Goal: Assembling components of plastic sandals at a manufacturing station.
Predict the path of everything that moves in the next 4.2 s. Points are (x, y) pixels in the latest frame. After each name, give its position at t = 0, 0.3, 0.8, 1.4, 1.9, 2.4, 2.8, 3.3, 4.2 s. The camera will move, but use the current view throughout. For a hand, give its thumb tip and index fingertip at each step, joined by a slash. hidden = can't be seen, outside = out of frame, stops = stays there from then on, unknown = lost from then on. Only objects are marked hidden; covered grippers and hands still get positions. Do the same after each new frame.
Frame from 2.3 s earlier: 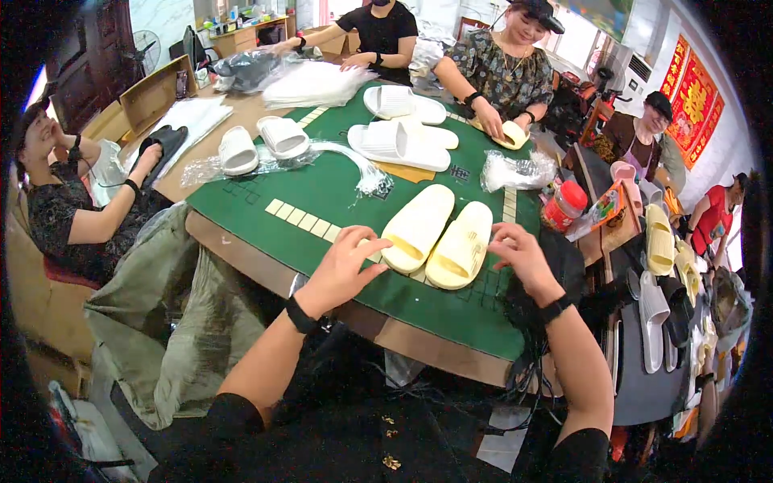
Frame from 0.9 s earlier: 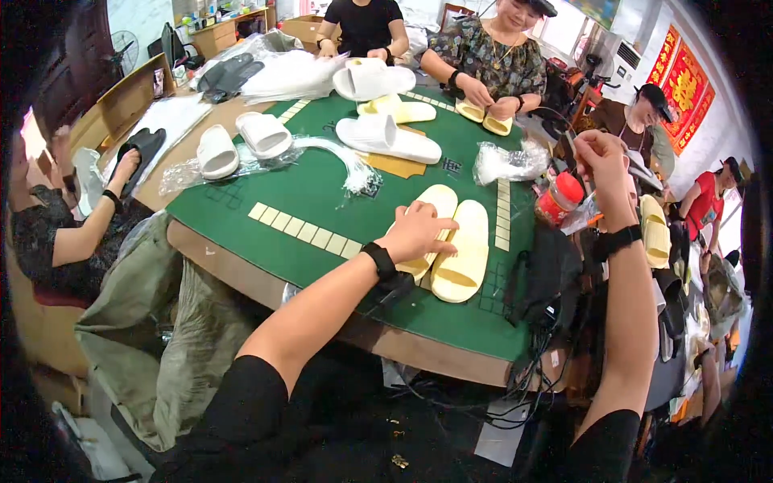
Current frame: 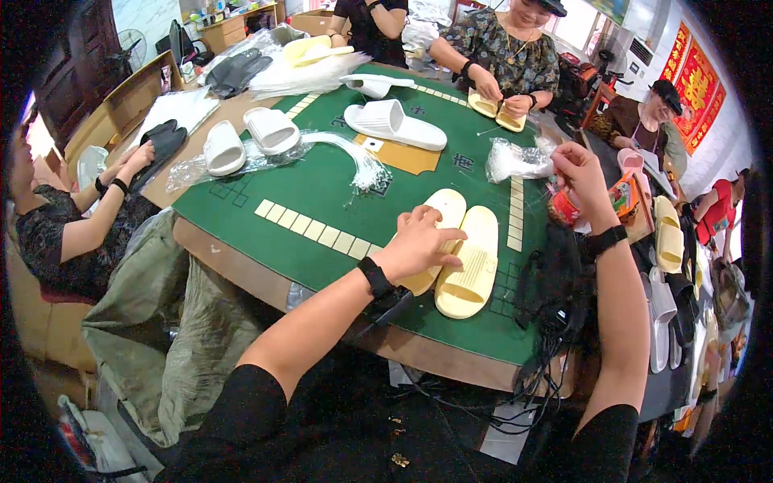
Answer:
thin clear plastic tie: (543, 152) (535, 160) (481, 189) (461, 234) (456, 238) (454, 248) (450, 322) (457, 275) (464, 242)
left hand: (457, 267)/(462, 237) (436, 254)/(441, 216) (366, 275)/(368, 253) (371, 269)/(376, 253) (403, 287)/(411, 281) (425, 309)/(430, 306) (439, 324)/(441, 322) (449, 282)/(447, 283) (458, 225)/(455, 232)
right hand: (554, 153)/(553, 157) (541, 164)/(542, 166) (495, 197)/(498, 201) (469, 235)/(470, 235) (465, 238)/(466, 237) (464, 243)/(464, 243) (462, 243)/(463, 244) (485, 239)/(481, 222) (480, 243)/(480, 245)

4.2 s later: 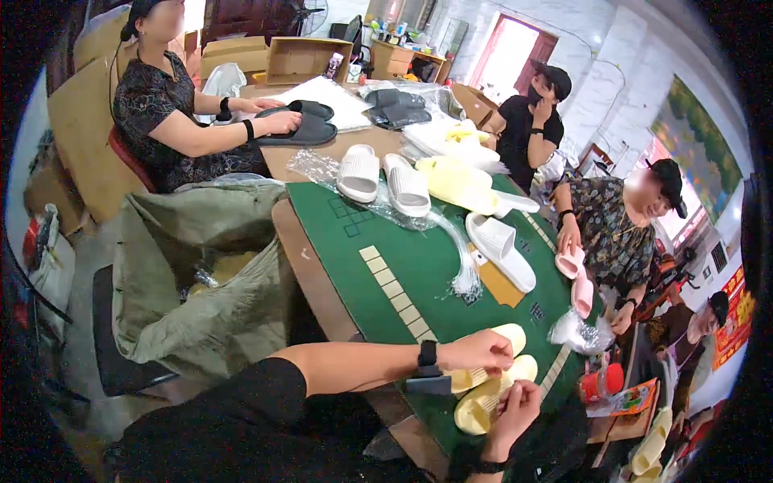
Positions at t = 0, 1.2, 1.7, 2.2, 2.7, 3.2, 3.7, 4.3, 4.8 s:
thin clear plastic tie: (506, 378) (498, 387) (498, 384) (499, 382) (497, 383) (493, 380) (489, 382) (487, 380) (480, 378)
left hand: (512, 363)/(505, 367) (497, 386)/(495, 384) (500, 377)/(495, 379) (501, 376)/(498, 377) (500, 376)/(496, 378) (491, 377)/(491, 378) (487, 379)/(487, 379) (487, 375)/(486, 375) (480, 374)/(478, 373)
right hand: (516, 384)/(514, 385) (501, 389)/(498, 394) (501, 389)/(501, 392) (501, 388)/(501, 393) (501, 390)/(500, 395) (491, 389)/(492, 392) (489, 389)/(491, 391) (486, 387)/(488, 389) (480, 383)/(482, 382)

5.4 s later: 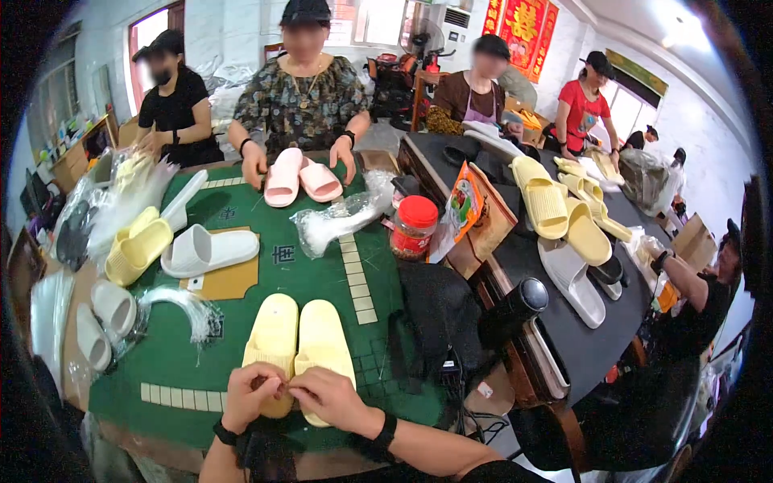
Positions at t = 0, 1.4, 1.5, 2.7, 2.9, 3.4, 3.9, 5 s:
pale yellow slide sandal: (272, 350) (272, 350) (272, 350) (244, 398) (103, 330) hidden hidden hidden
pale yellow slide sandal: (325, 360) (325, 360) (325, 360) (317, 399) (169, 302) (44, 338) stops
thin clear plastic tie: (285, 385) (298, 361) (295, 361) hidden hidden hidden hidden hidden
left hand: (278, 379)/(281, 381) (287, 361)/(289, 365) (278, 365)/(279, 368) (335, 414)/(311, 387) (160, 346)/(146, 325) (267, 446)/(260, 434) (268, 438)/(262, 430) (242, 439)/(203, 411)
right hand: (295, 391)/(295, 384) (314, 367)/(318, 354) (315, 361)/(319, 351) (580, 411)/(557, 425) (572, 397)/(556, 410) (582, 331)/(568, 339) (600, 227)/(593, 237) (421, 388)/(416, 383)

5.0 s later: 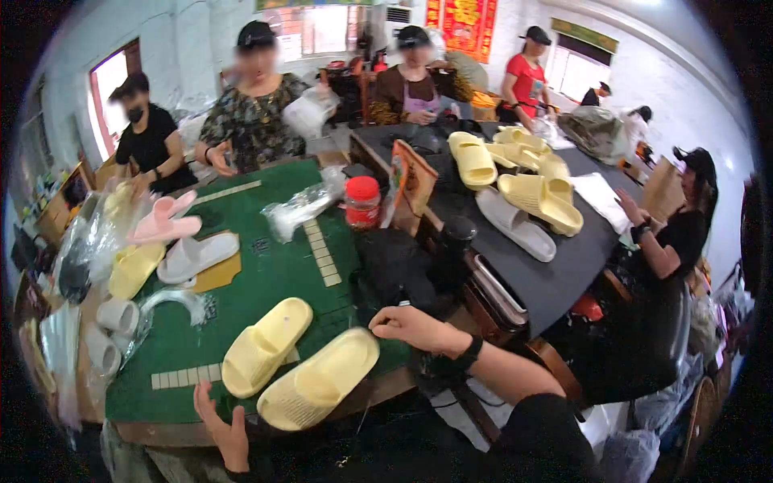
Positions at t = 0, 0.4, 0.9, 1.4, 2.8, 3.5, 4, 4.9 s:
pale yellow slide sandal: (266, 347) (264, 341) (257, 358) (235, 364) (240, 370) (239, 372) (249, 362) (252, 359)
pale yellow slide sandal: (319, 379) (320, 386) (324, 382) (284, 360) (298, 349) stops
thin clear plastic tie: hidden hidden hidden hidden (257, 263) (258, 249) (272, 249) (287, 330)
left hand: (239, 405)/(204, 383) (290, 391)/(273, 360) (303, 399)/(284, 361) (288, 373)/(263, 365) (222, 330)/(218, 316) (262, 413)/(231, 388) (278, 401)/(241, 376) (240, 410)/(235, 400)
right hand: (377, 327)/(375, 326) (552, 291)/(544, 286) (551, 296)/(551, 287) (502, 327)/(499, 299) (263, 256)/(264, 267) (263, 237)/(261, 248) (277, 236)/(274, 245) (284, 322)/(292, 325)

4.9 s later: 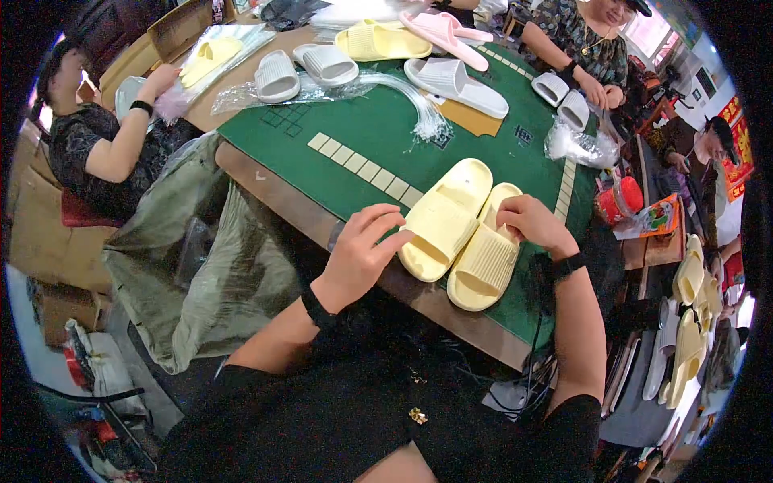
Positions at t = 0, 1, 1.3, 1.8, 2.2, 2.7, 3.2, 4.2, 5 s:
thin clear plastic tie: (496, 226) (487, 230) (487, 231) (485, 230) (506, 214) (454, 275) (446, 276) (456, 281) (453, 285)
left hand: (397, 245)/(407, 234) (447, 292)/(456, 287) (446, 298)/(458, 292) (438, 313)/(461, 306) (456, 308)/(464, 298) (443, 271)/(445, 266) (433, 258)/(427, 255) (449, 285)/(453, 281) (449, 285)/(453, 279)
right hand: (503, 217)/(504, 226) (496, 231)/(495, 230) (493, 235)/(493, 234) (489, 236)/(490, 235) (508, 217)/(511, 210) (463, 288)/(464, 279) (468, 284)/(469, 274) (457, 290)/(458, 283) (453, 291)/(452, 287)

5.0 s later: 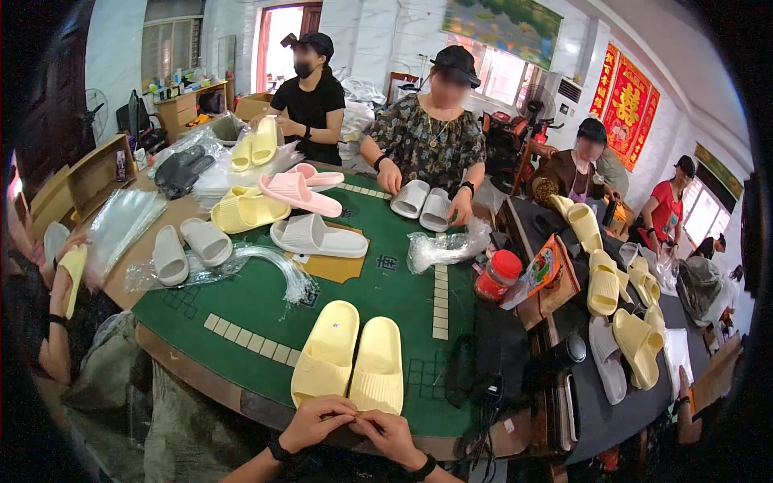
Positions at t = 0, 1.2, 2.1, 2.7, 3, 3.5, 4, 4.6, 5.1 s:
left hand: (351, 417)/(353, 411) (361, 410)/(361, 408) (359, 412)/(361, 410) (352, 413)/(353, 410) (349, 413)/(351, 408) (346, 412)/(348, 409) (348, 413)/(349, 410) (301, 415)/(305, 415) (334, 404)/(334, 391)
right hand: (359, 420)/(358, 417) (377, 412)/(376, 407) (374, 414)/(375, 412) (366, 419)/(365, 413) (360, 421)/(360, 414) (358, 421)/(358, 413) (358, 422)/(358, 415) (352, 430)/(354, 410) (387, 465)/(375, 461)

